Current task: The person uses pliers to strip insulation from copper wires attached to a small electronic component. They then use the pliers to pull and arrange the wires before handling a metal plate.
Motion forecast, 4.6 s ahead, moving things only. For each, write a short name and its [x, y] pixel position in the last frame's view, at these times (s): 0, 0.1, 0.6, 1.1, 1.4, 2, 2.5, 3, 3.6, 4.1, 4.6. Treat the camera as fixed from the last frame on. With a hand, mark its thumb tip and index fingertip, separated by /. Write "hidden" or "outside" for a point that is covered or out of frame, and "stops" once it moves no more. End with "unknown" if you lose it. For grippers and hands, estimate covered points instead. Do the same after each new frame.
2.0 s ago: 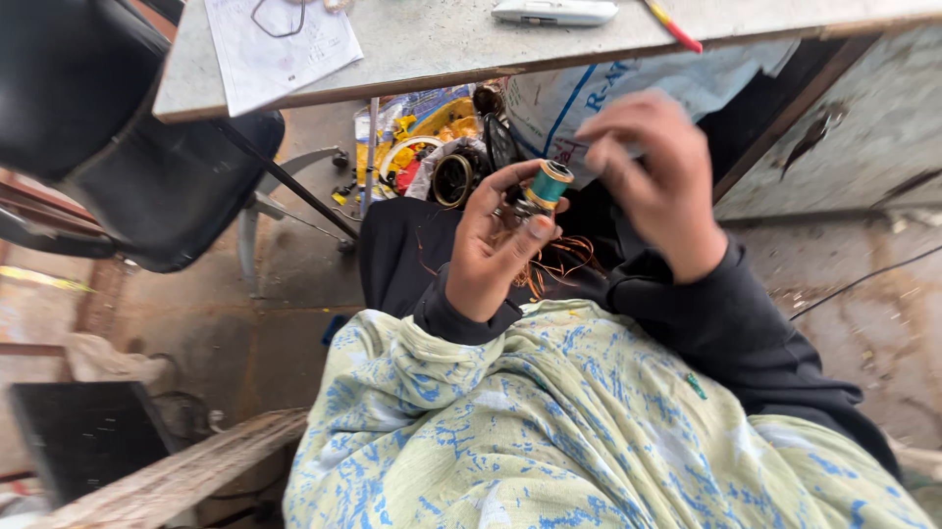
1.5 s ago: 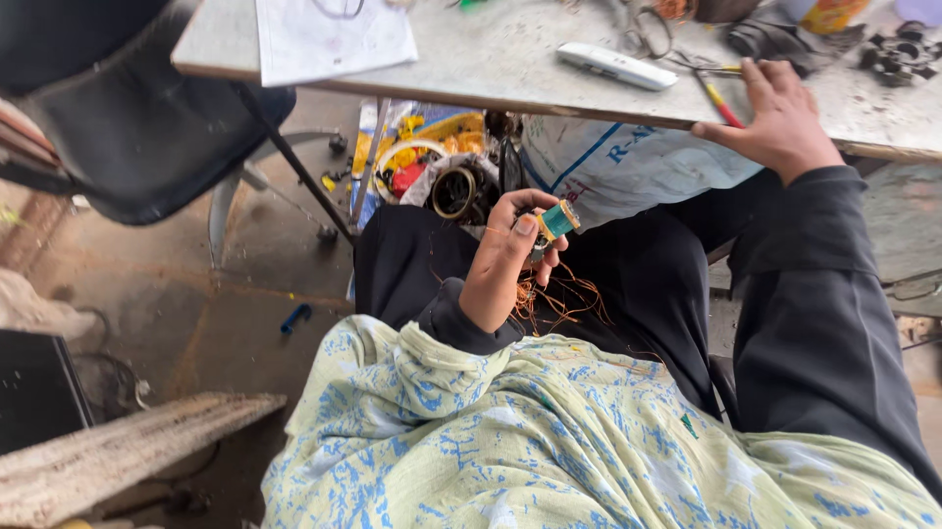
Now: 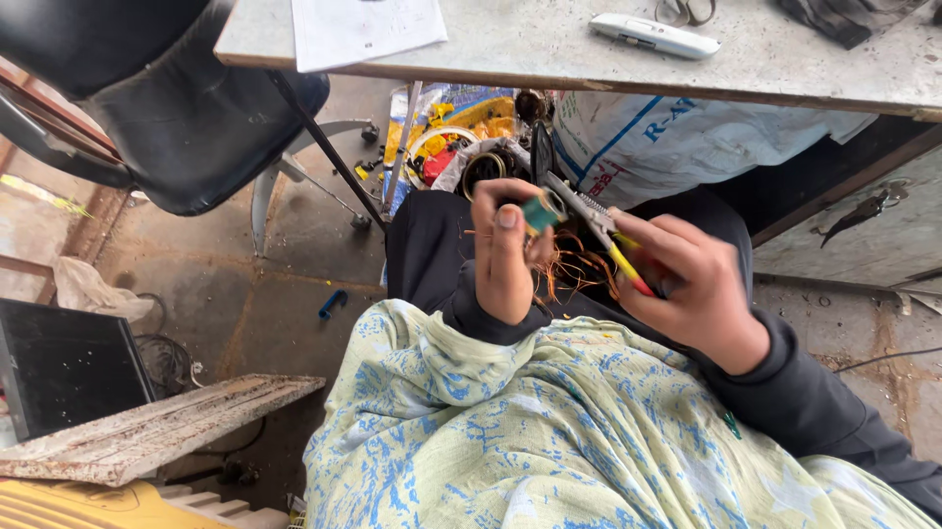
small green cylindrical component with copper wires: [539, 216] [562, 228] [549, 221] [545, 223] [554, 224] [559, 223] [561, 223] [565, 225] [561, 224] [566, 223] [575, 203]
pliers with red and yellow handles: [614, 241] [610, 247] [612, 233] [651, 226] [630, 233] [666, 225] [633, 228] [642, 232] [664, 222] [642, 230] [661, 217]
left hand: [518, 212]/[535, 200] [523, 215]/[544, 207] [516, 201]/[546, 199] [516, 196]/[551, 203] [528, 191]/[567, 203] [539, 190]/[568, 213] [541, 205]/[563, 198] [542, 199]/[572, 209] [542, 200]/[566, 211] [529, 197]/[567, 202] [566, 220]/[563, 191]
right hand: [623, 283]/[612, 218] [615, 286]/[602, 223] [628, 267]/[638, 197] [638, 272]/[636, 198] [633, 260]/[643, 196] [651, 261]/[651, 194] [640, 252]/[638, 192] [632, 256]/[645, 191] [646, 262]/[640, 204] [638, 259]/[650, 191] [641, 266]/[653, 188]

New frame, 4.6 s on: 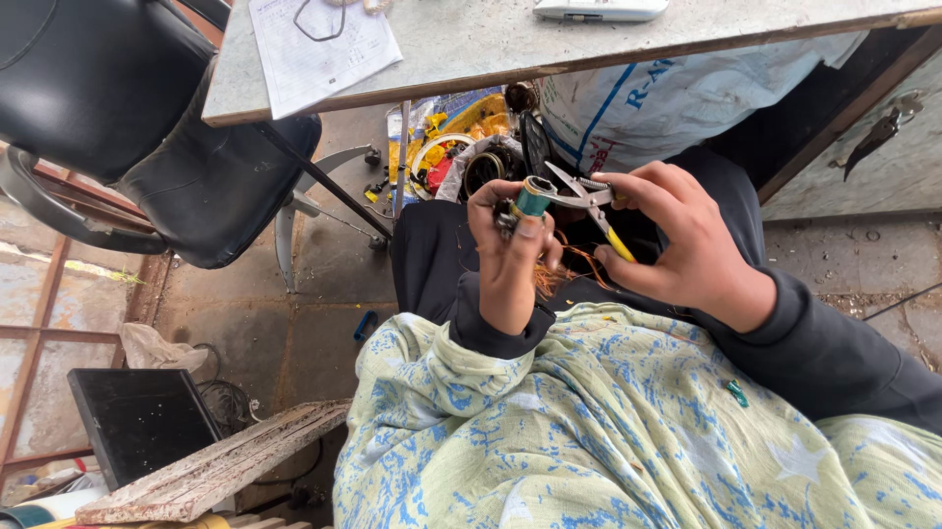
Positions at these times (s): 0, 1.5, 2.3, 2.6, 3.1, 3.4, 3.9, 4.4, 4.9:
small green cylindrical component with copper wires: [530, 203] [534, 224] [533, 227] [536, 226] [546, 224] [535, 224] [519, 214] [543, 224] [539, 226]
pliers with red and yellow handles: [596, 207] [595, 224] [596, 223] [601, 234] [610, 221] [606, 234] [599, 220] [595, 222] [607, 220]
left hand: [521, 220]/[518, 193] [555, 238]/[533, 208] [555, 232]/[529, 206] [556, 233]/[530, 204] [543, 240]/[537, 198] [550, 236]/[514, 194] [498, 190]/[537, 201] [525, 199]/[564, 224] [521, 199]/[544, 226]
right hand: [607, 253]/[601, 177] [614, 259]/[601, 198] [618, 261]/[605, 197] [608, 272]/[593, 220] [631, 264]/[623, 210] [626, 273]/[597, 247] [612, 247]/[611, 175] [614, 243]/[604, 178] [619, 249]/[604, 209]

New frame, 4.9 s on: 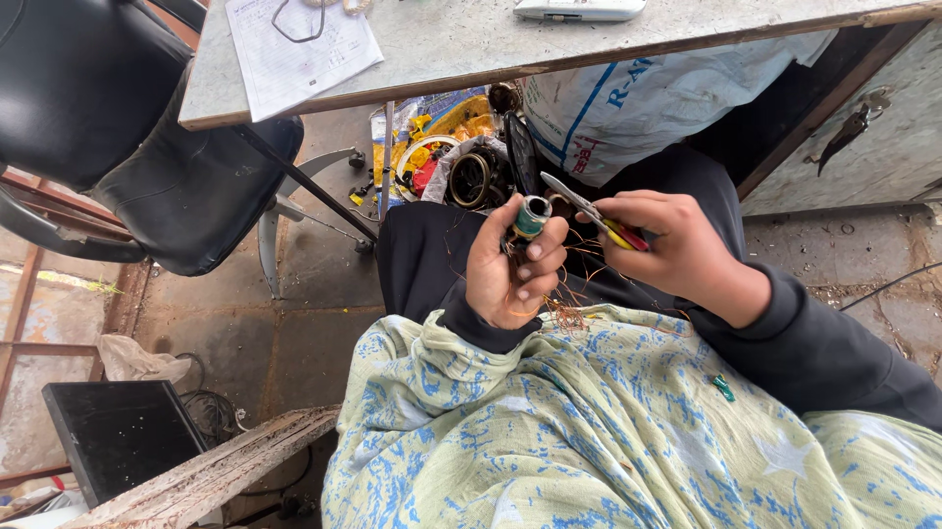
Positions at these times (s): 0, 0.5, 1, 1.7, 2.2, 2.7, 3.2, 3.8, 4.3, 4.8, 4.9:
small green cylindrical component with copper wires: [528, 223] [539, 228] [542, 204] [549, 220] [549, 219] [542, 223] [543, 219] [533, 195] [539, 207] stops
pliers with red and yellow handles: [596, 216] [593, 218] [599, 199] [599, 213] [595, 212] [591, 216] [592, 215] [601, 199] [601, 204] [638, 131] [657, 87]
left hand: [510, 196]/[533, 223] [513, 192]/[562, 215] [513, 211]/[544, 189] [511, 190]/[570, 210] [526, 196]/[555, 211] [522, 198]/[531, 206] [511, 196]/[553, 209] [529, 210]/[527, 183] [564, 229]/[543, 195] [549, 222]/[531, 178] [550, 224]/[532, 174]
right hand: [608, 244]/[593, 205] [609, 234]/[599, 171] [611, 228]/[607, 163] [613, 234]/[606, 168] [609, 231]/[603, 170] [604, 246]/[596, 202] [600, 233]/[601, 177] [604, 229]/[613, 178] [605, 232]/[610, 191] [630, 159]/[650, 100] [650, 112]/[680, 57]

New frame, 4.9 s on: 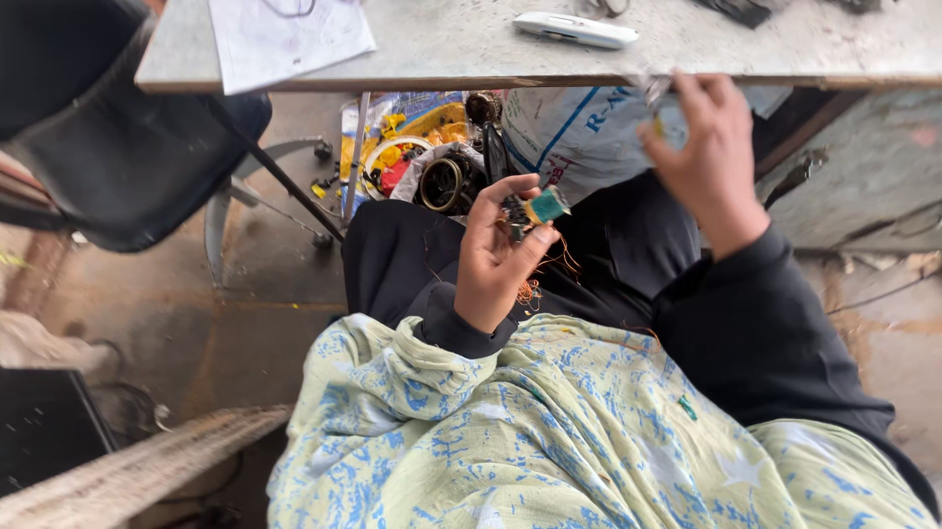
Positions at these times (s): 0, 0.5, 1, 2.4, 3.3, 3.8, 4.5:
small green cylindrical component with copper wires: [537, 210] [536, 203] [520, 197] [552, 222] [544, 217] [534, 211] [545, 223]
pliers with red and yellow handles: [655, 106] [684, 19] [696, 38] stops
left hand: [546, 232]/[531, 181] [544, 225]/[524, 184] [534, 212]/[500, 188] [554, 242]/[541, 203] [537, 230]/[531, 203] [528, 224]/[523, 199] [528, 223]/[538, 206]
right hand: [646, 130]/[678, 79] [682, 27]/outside [560, 208]/[557, 190] [592, 225]/[596, 222] [581, 215]/[583, 209] [574, 223]/[572, 206] [600, 203]/[603, 202]

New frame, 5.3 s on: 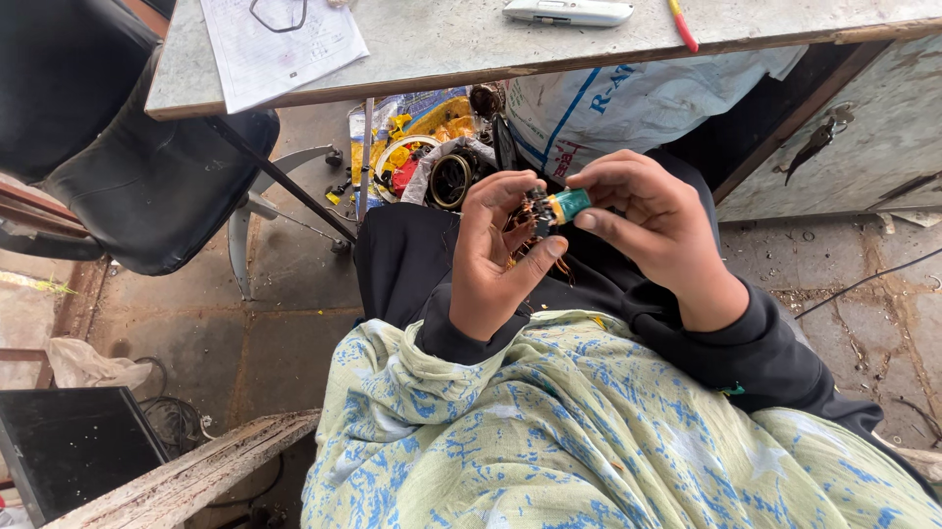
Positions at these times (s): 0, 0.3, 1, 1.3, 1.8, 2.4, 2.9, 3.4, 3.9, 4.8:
small green cylindrical component with copper wires: [556, 209] [560, 217] [565, 221] [550, 213] [536, 203] [530, 216] [524, 221] [505, 210] [463, 212] [485, 49]
left hand: [557, 244]/[527, 186] [554, 253]/[526, 186] [557, 260]/[542, 195] [563, 262]/[529, 193] [540, 240]/[522, 173] [511, 221]/[527, 176] [511, 229]/[518, 184] [495, 225]/[488, 181] [453, 224]/[436, 182] [480, 71]/[463, 47]
right hand: [580, 224]/[573, 182] [579, 236]/[582, 192] [592, 226]/[595, 189] [590, 241]/[596, 205] [560, 242]/[560, 207] [562, 244]/[567, 205] [558, 247]/[559, 217] [557, 238]/[548, 213] [574, 250]/[568, 232] outside

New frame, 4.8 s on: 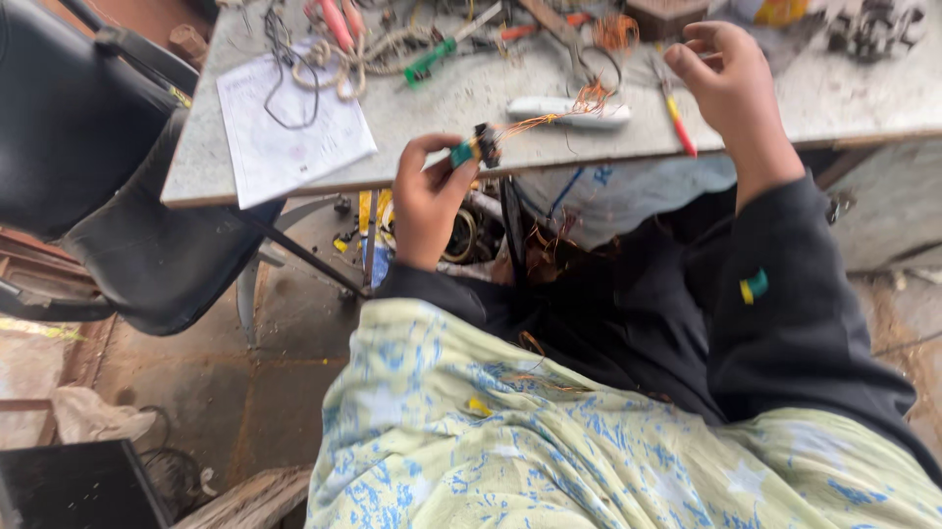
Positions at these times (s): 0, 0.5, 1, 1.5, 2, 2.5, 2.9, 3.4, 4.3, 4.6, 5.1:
small green cylindrical component with copper wires: [474, 148] [485, 130] [484, 116] [484, 119] [481, 123] [465, 117] [449, 100] [457, 113] [465, 102] [465, 102] [488, 115]
rusty hexagonal metal plate: [665, 12] [680, 37] [649, 32] [612, 24] [580, 36] [633, 2] [518, 162] [574, 101] [509, 103] [555, 116] [566, 114]
white utility knife: [568, 112] [568, 112] [549, 115] [546, 141] [547, 154] [547, 154] [547, 154] [547, 154] [547, 154] hidden hidden
left hand: [469, 169]/[453, 147] [490, 147]/[482, 125] [488, 133]/[479, 117] [488, 135]/[480, 119] [485, 138]/[477, 122] [476, 131]/[459, 118] [459, 114]/[441, 103] [468, 124]/[454, 110] [478, 139]/[474, 129] [494, 134]/[474, 109] [495, 129]/[487, 117]
right hand: [670, 58]/[690, 36] [675, 38]/[730, 34] [646, 29]/[681, 15] [623, 17]/outside [577, 28]/outside outside [527, 138]/[522, 97] [580, 75]/[585, 35] [511, 87]/[499, 49] [565, 101]/[568, 64] [583, 95]/[590, 51]

